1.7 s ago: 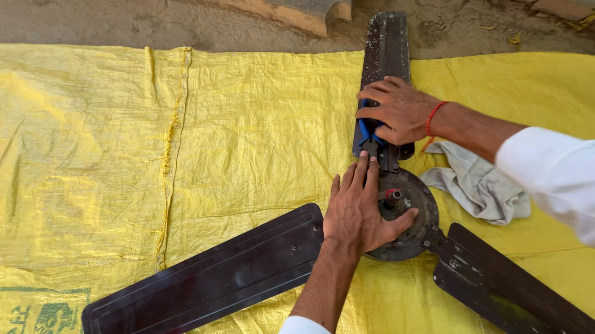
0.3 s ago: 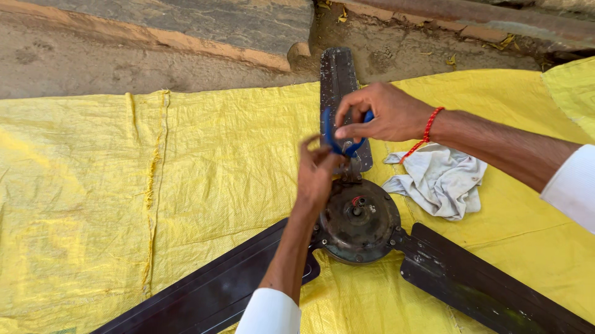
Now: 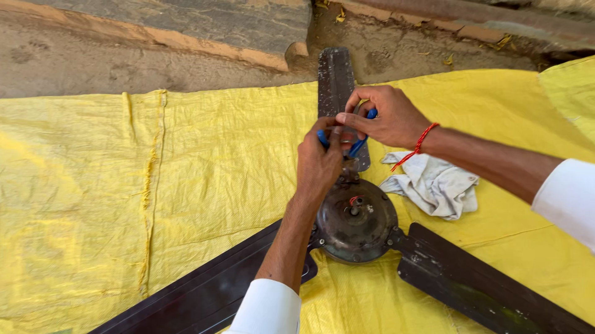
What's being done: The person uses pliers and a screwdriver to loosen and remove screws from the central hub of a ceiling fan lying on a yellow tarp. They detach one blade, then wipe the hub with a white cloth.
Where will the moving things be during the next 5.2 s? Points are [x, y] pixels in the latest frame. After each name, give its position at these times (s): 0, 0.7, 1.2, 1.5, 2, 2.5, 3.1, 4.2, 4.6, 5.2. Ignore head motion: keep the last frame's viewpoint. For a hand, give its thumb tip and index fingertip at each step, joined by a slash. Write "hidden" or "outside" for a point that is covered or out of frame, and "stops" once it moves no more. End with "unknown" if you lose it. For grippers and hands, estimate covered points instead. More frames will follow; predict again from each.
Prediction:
blue-handled pliers: [344, 145] [352, 145] [355, 143] [354, 143] [350, 135] [347, 142] [354, 141] [424, 155] [431, 161] [454, 151]
left hand: [337, 128]/[342, 125] [342, 125]/[346, 120] [354, 135]/[358, 128] [377, 145]/[373, 140] [369, 156]/[345, 131] [363, 149]/[337, 144] [363, 162]/[344, 141] [345, 178]/[339, 168] [347, 177]/[339, 172] [346, 178]/[339, 180]
right hand: [338, 121]/[347, 120] [343, 112]/[351, 117] [343, 108]/[352, 116] [339, 104]/[353, 113] [333, 140]/[336, 109] [322, 120]/[341, 97] [341, 117]/[334, 93] [440, 109]/[441, 117] [445, 144]/[450, 137] [404, 234]/[401, 219]

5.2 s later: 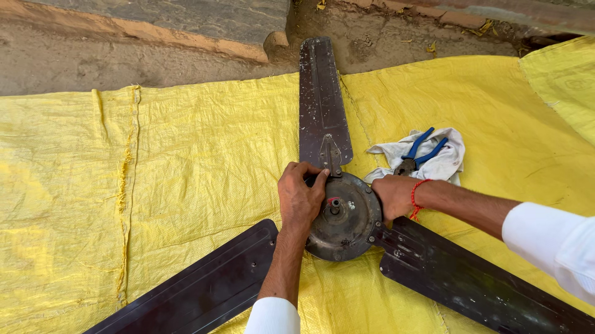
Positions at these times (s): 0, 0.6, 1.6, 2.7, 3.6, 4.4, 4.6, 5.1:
dark-handled screwdriver: hidden [379, 152] [346, 125] [344, 136] stops
left hand: [326, 173]/[319, 176] [321, 176]/[321, 172] [322, 177]/[319, 173] [335, 177]/[334, 170] [336, 177]/[332, 165] [334, 177]/[332, 169] stops
right hand: [385, 227]/[383, 212] [380, 162]/[384, 154] [337, 130]/[352, 119] [333, 140]/[342, 111] [332, 127]/[329, 107] [334, 110]/[330, 98] [336, 109]/[334, 96] [338, 109]/[335, 95]

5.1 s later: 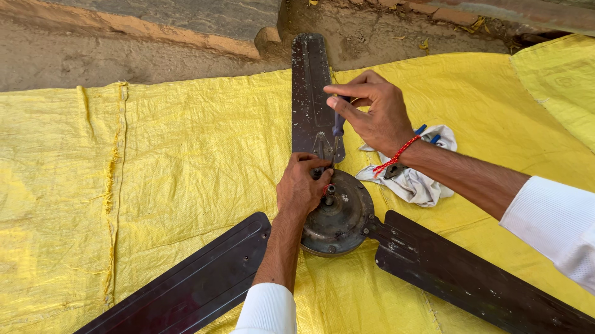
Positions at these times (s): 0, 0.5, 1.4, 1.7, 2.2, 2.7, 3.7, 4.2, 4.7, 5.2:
dark-handled screwdriver: [337, 129] [332, 127] [336, 127] [334, 126] [336, 126] [335, 126] [347, 128] [331, 134] [325, 135] [319, 135]
left hand: [330, 173]/[327, 166] [330, 172]/[326, 166] [331, 172]/[327, 164] [330, 172]/[327, 166] [331, 172]/[327, 165] [331, 173]/[326, 165] [239, 176]/[243, 173] [243, 174]/[234, 161] [313, 176]/[313, 164] [317, 173]/[313, 165]
right hand: [332, 103]/[330, 89] [325, 107]/[322, 91] [334, 104]/[329, 91] [329, 103]/[324, 88] [329, 104]/[328, 92] [332, 115]/[323, 89] [347, 114]/[357, 90] [327, 119]/[338, 96] [322, 121]/[332, 100] [315, 117]/[318, 98]

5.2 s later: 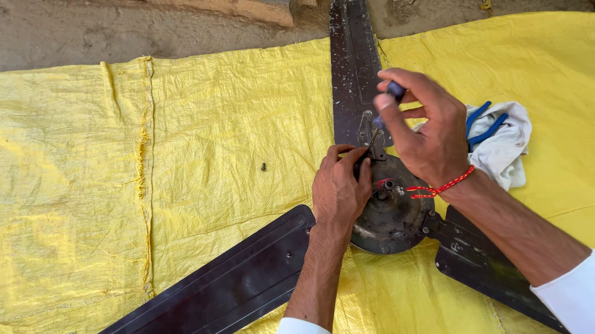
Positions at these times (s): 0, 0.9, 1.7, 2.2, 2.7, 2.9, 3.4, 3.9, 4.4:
dark-handled screwdriver: [382, 119] [379, 123] [388, 120] [364, 124] [366, 131] [367, 133] [369, 141] [366, 127] [366, 137]
left hand: [367, 161]/[362, 151] [366, 161]/[361, 152] [380, 169]/[372, 149] [352, 156]/[353, 148] [364, 159]/[357, 154] stops
right hand: [379, 98]/[381, 75] [375, 97]/[375, 75] [388, 109]/[380, 82] [371, 105]/[356, 95] [354, 117]/[382, 121] [368, 119]/[363, 107] [364, 119]/[366, 118] [368, 128]/[356, 119] [362, 127]/[357, 113]

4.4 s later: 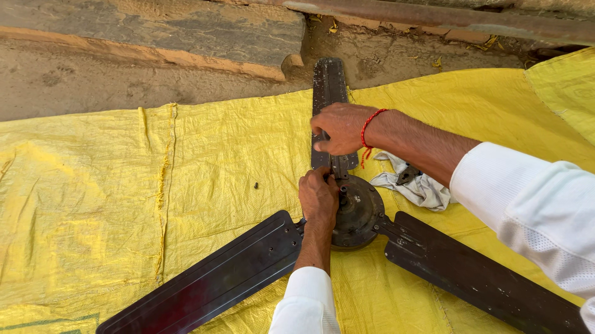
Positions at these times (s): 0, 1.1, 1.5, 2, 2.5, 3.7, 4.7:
dark-handled screwdriver: [329, 154] [334, 151] [335, 154] [338, 145] [383, 121] [403, 165] [441, 119]
white cloth: [416, 186] [416, 186] [416, 186] [416, 186] [416, 186] [416, 191] [388, 173]
paint-speckled fan blade: [330, 100] [330, 100] [330, 100] [330, 100] [330, 100] [330, 100] [420, 105]
left hand: [331, 178]/[327, 171] [331, 176]/[328, 170] [332, 176]/[328, 169] [332, 175]/[329, 169] [337, 174]/[326, 169] [252, 188]/[236, 174] [456, 160]/[447, 148]
right hand: [325, 146]/[323, 136] [338, 146]/[329, 143] [339, 147]/[330, 145] [347, 142]/[337, 140] [389, 123]/[385, 113] [401, 185]/[414, 177] [422, 134]/[430, 138]

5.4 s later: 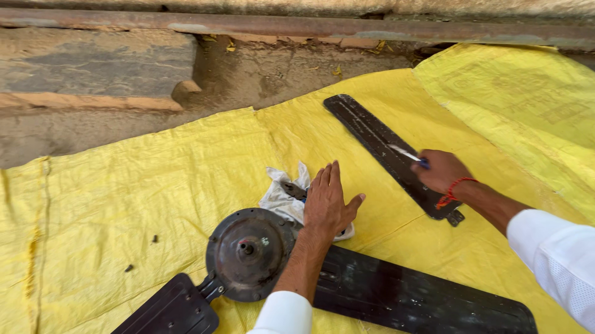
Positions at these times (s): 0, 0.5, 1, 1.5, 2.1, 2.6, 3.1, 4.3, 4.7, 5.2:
dark-handled screwdriver: [417, 161] [331, 220] [318, 189] [318, 186] [326, 213] [313, 215] [309, 216] [312, 220] [311, 221] [307, 224]
dark ceiling fan: [250, 254] [266, 254] [262, 257] [265, 263] [269, 253] stops
left hand: [363, 199]/[333, 161] [289, 260]/[255, 190] [298, 262]/[250, 222] [306, 259]/[253, 220] [305, 254]/[287, 232] [302, 257]/[292, 237] [301, 258]/[296, 231] [301, 252]/[294, 231] stops
right hand: [414, 169]/[421, 169] [329, 249]/[340, 232] [328, 215]/[330, 199] [327, 194]/[319, 185] [330, 223]/[328, 212] [322, 220]/[313, 214] [321, 221]/[312, 216] [321, 227]/[323, 219] [322, 222]/[327, 211] [313, 224]/[322, 212]

